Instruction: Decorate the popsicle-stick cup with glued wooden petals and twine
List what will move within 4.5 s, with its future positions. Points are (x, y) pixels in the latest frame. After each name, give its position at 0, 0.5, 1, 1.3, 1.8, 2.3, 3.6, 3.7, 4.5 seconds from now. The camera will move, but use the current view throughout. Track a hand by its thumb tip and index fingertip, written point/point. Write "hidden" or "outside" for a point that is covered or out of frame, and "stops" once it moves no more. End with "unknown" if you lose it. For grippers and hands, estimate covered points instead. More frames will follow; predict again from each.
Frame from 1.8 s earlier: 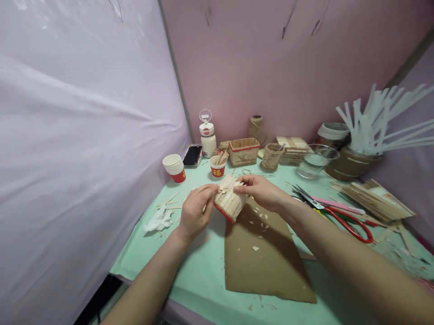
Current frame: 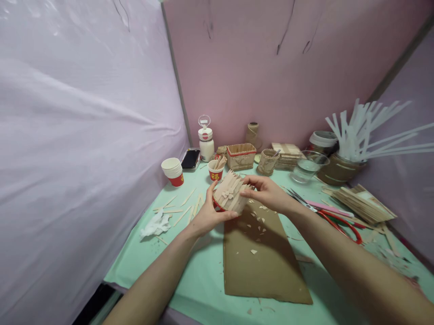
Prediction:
popsicle-stick cup with red base: (231, 193) (228, 191) (227, 192) (226, 192) (227, 192) (222, 188) (240, 199) (238, 200) (193, 175)
left hand: (237, 212)/(218, 180) (234, 212)/(213, 180) (232, 212)/(211, 181) (233, 213)/(211, 181) (235, 214)/(210, 182) (231, 209)/(204, 180) (233, 230)/(225, 185) (235, 232)/(224, 185) (200, 185)/(185, 174)
right hand: (239, 191)/(240, 191) (232, 204)/(234, 181) (228, 202)/(230, 180) (229, 203)/(231, 181) (230, 203)/(232, 184) (239, 196)/(250, 170) (236, 227)/(245, 194) (235, 228)/(244, 195) (325, 230)/(321, 222)

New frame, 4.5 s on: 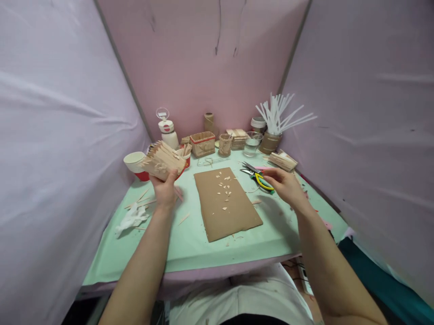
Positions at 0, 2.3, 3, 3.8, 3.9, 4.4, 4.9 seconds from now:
popsicle-stick cup with red base: (163, 161) hidden (197, 176) (194, 175) stops
piece of jute twine: (205, 162) (200, 189) (204, 185) (199, 186) (199, 188) (197, 180) (195, 185)
right hand: (262, 176)/(261, 174) (200, 188)/(200, 191) (204, 187)/(202, 187) (196, 192)/(192, 186) (193, 196)/(190, 189) (198, 179)/(195, 178) (197, 188)/(190, 187)

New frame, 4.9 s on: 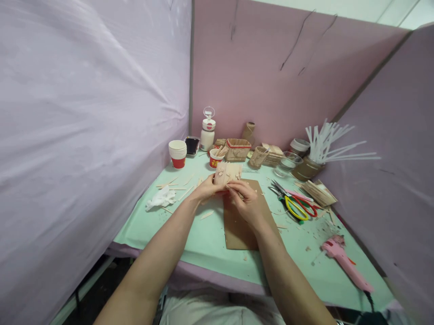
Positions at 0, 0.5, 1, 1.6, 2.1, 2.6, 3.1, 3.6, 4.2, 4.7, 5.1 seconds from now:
piece of jute twine: (227, 186) (229, 188) (229, 189) (231, 190) (228, 191) (229, 190) (229, 186) (230, 185) (234, 185) (245, 189) (242, 189)
left hand: (232, 186)/(227, 175) (230, 186)/(229, 177) (229, 181)/(229, 177) (229, 177)/(231, 176) (228, 176)/(230, 176) (231, 180)/(229, 177) stops
right hand: (231, 190)/(225, 187) (234, 192)/(230, 192) (233, 195)/(227, 196) (235, 191)/(229, 193) (230, 194)/(227, 194) (231, 190)/(230, 191) (233, 188)/(229, 182) (234, 189)/(228, 183) (238, 191)/(235, 181) (254, 190)/(252, 192) (248, 189)/(247, 190)

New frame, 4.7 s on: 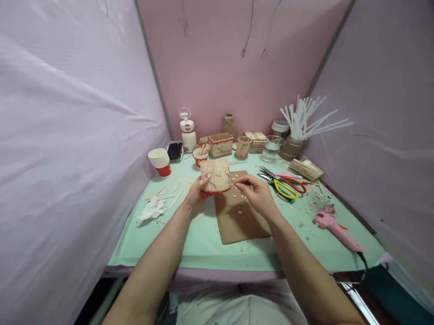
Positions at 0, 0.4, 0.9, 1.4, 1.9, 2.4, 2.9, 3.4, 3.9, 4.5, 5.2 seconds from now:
popsicle-stick cup with red base: (216, 176) (217, 177) (216, 176) (207, 170) (208, 171) (201, 166) (204, 168) (209, 170) (240, 180) (251, 174) (215, 183)
piece of jute twine: (231, 183) (228, 184) (227, 184) (225, 192) (219, 192) (238, 202) hidden hidden hidden hidden hidden
pink hot glue gun: (332, 227) (332, 227) (332, 227) (332, 227) (332, 227) (330, 223) (328, 219) (333, 197) (307, 186) (356, 199) (252, 208)
left hand: (209, 177)/(214, 172) (211, 179)/(218, 171) (210, 178)/(214, 171) (204, 172)/(205, 170) (207, 172)/(206, 170) (198, 167)/(201, 166) (200, 168)/(204, 168) (206, 172)/(208, 169) (221, 180)/(243, 178) (236, 178)/(247, 169) (221, 194)/(220, 184)
right hand: (236, 183)/(235, 186) (231, 183)/(230, 185) (231, 182)/(231, 184) (229, 195)/(229, 191) (225, 196)/(226, 203) (292, 211)/(294, 198) (320, 224)/(327, 211) (331, 201)/(334, 195) (309, 191)/(301, 187) (350, 195)/(343, 193) (250, 218)/(248, 207)

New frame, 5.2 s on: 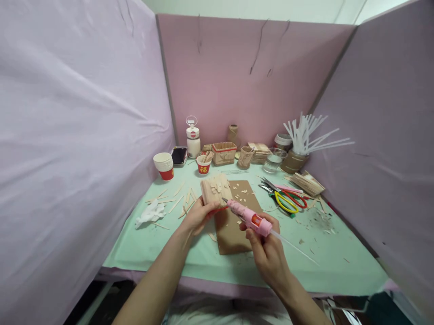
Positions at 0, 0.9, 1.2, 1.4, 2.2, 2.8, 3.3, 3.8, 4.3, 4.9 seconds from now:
popsicle-stick cup with red base: (216, 190) (217, 196) (217, 196) (217, 196) (218, 196) (218, 197) (215, 194) (203, 183) (206, 184) (207, 199)
pink hot glue gun: (252, 219) (245, 221) (245, 220) (245, 221) (245, 222) (247, 224) (252, 222) (333, 237) (342, 246) (342, 246)
left hand: (222, 202)/(222, 192) (224, 207)/(223, 196) (224, 207)/(223, 196) (224, 208)/(223, 196) (224, 207)/(223, 197) (225, 207)/(223, 196) (223, 206)/(212, 192) (195, 195)/(204, 184) (190, 200)/(207, 179) (193, 212)/(206, 193)
right hand: (249, 228)/(248, 217) (242, 227)/(244, 215) (242, 228)/(244, 215) (242, 228)/(244, 216) (242, 229)/(245, 218) (244, 231)/(246, 219) (250, 228)/(254, 214) (330, 236)/(333, 235) (260, 222)/(254, 216) (278, 201)/(277, 204)

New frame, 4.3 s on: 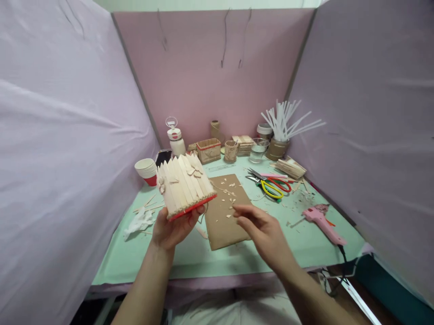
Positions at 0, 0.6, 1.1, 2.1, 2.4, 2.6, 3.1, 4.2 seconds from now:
popsicle-stick cup with red base: (185, 186) (189, 200) (195, 198) (197, 199) (198, 199) (198, 199) (201, 200) (206, 202)
piece of jute twine: hidden (229, 211) (210, 221) (211, 238) (219, 239) (219, 244) (224, 241) (226, 242)
left hand: (166, 205)/(188, 181) (174, 216)/(190, 194) (206, 212)/(198, 195) (212, 216)/(195, 200) (213, 217)/(195, 201) (213, 216)/(197, 200) (215, 217)/(201, 199) (214, 217)/(204, 199)
right hand: (241, 214)/(237, 209) (253, 192)/(252, 195) (212, 209)/(204, 211) (211, 208)/(211, 215) (213, 208)/(218, 207) (212, 209)/(218, 207) (216, 207)/(222, 206) (224, 206)/(230, 201)

